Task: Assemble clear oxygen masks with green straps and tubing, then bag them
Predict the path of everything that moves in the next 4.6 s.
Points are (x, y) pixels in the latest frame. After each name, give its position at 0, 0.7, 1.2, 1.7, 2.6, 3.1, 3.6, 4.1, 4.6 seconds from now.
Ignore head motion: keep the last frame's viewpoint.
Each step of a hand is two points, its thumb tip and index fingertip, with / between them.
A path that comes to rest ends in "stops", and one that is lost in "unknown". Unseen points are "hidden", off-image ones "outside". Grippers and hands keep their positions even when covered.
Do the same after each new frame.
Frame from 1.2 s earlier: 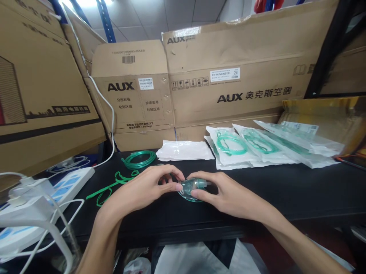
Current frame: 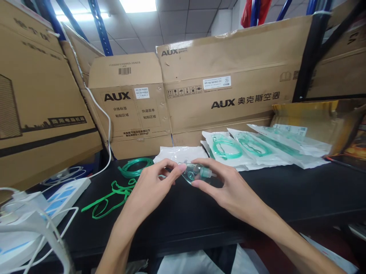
clear oxygen mask: (196, 174) (201, 177) (203, 176) (205, 177) (203, 180) (202, 182) (201, 182) (200, 184) (201, 179)
small metal nose clip: (186, 167) (197, 165) (198, 169) (199, 170) (201, 173) (202, 179) (201, 178) (201, 180) (200, 167)
left hand: (184, 168)/(180, 174) (193, 168)/(194, 170) (196, 170)/(198, 166) (197, 172)/(195, 175) (201, 177)/(201, 175) (202, 181)/(200, 180) (200, 179)/(199, 181) (200, 179)/(198, 184) (202, 172)/(200, 176)
right hand: (194, 183)/(190, 165) (202, 170)/(197, 163) (201, 172)/(203, 174) (203, 177)/(204, 177) (201, 180)/(205, 175) (203, 185)/(207, 180) (203, 185)/(209, 182) (202, 186)/(207, 184) (202, 172)/(204, 169)

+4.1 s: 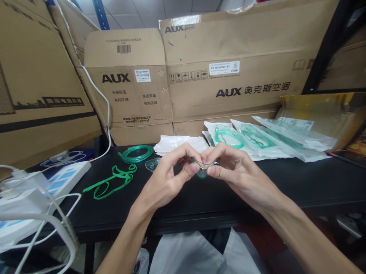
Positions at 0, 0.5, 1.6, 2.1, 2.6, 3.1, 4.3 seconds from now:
clear oxygen mask: (203, 169) (204, 164) (196, 185) (196, 186) (196, 185) (196, 185) (222, 173)
green elastic strap: (122, 172) (122, 172) (123, 175) (124, 175) (126, 176) (121, 157) (197, 193)
small metal nose clip: (204, 165) (204, 153) (190, 185) (190, 186) (190, 185) (190, 184) hidden
left hand: (204, 164)/(201, 169) (205, 157)/(203, 162) (117, 179)/(123, 172) (123, 172)/(123, 173) (120, 180)/(124, 177) (118, 158)/(120, 157) (190, 193)/(196, 194)
right hand: (206, 171)/(211, 169) (206, 157)/(207, 155) (199, 190)/(193, 174) (199, 192)/(193, 175) (198, 192)/(192, 175) (199, 191)/(192, 175) (199, 201)/(201, 197)

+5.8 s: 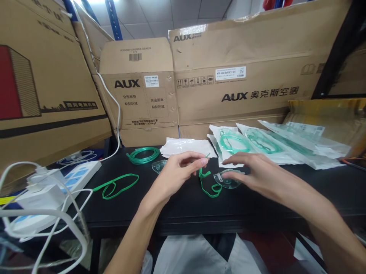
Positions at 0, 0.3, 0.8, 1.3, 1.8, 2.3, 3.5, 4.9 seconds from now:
clear oxygen mask: (227, 179) (224, 176) (218, 149) (216, 151) (216, 151) (215, 151) (212, 154) (214, 171)
left hand: (209, 161)/(209, 163) (209, 159)/(209, 162) (208, 160)/(208, 162) (207, 160)/(209, 162) (207, 159)/(207, 161) (206, 158)/(207, 160) (210, 162)/(214, 165) (212, 166)/(210, 182)
right hand: (223, 177)/(221, 167) (228, 175)/(224, 168) (224, 152)/(220, 142) (224, 154)/(217, 143) (225, 153)/(218, 143) (224, 154)/(217, 143) (215, 161)/(212, 153) (225, 155)/(224, 160)

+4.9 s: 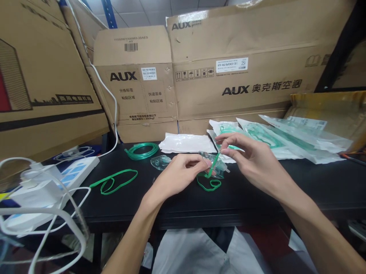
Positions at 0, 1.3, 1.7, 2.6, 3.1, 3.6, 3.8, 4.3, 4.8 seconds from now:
clear oxygen mask: (214, 165) (210, 188) (202, 162) (214, 153) (215, 153) (220, 154) (214, 163) (205, 165) (203, 172)
green elastic strap: (209, 178) (207, 165) (194, 193) (205, 189) (208, 189) (193, 169) (191, 172) (192, 181) (195, 179)
small metal nose clip: hidden (218, 181) (203, 152) hidden hidden hidden hidden (202, 177) hidden
left hand: (212, 160)/(210, 177) (220, 171)/(216, 184) (202, 146)/(203, 148) (202, 179)/(208, 184) (208, 187)/(210, 194) (196, 154)/(194, 157) (193, 150)/(192, 152) (195, 153)/(197, 155) (193, 142)/(191, 147)
right hand: (225, 149)/(224, 154) (217, 153)/(213, 157) (206, 157)/(209, 150) (210, 161)/(209, 150) (211, 161)/(209, 150) (216, 162)/(215, 152) (216, 171)/(212, 162) (208, 173)/(198, 165) (205, 179)/(199, 170)

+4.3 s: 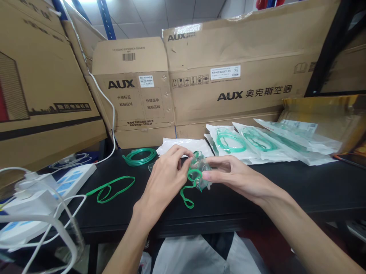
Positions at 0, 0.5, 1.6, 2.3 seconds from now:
clear oxygen mask: (200, 170) (199, 177) (209, 153) (209, 154)
green elastic strap: (189, 187) (192, 185) (197, 173) (195, 173)
left hand: (191, 159)/(194, 161) (189, 149)/(187, 153) (199, 156)/(200, 161) (195, 154)/(196, 158)
right hand: (203, 178)/(193, 171) (201, 185)/(196, 175) (211, 164)/(205, 148) (212, 164)/(205, 147)

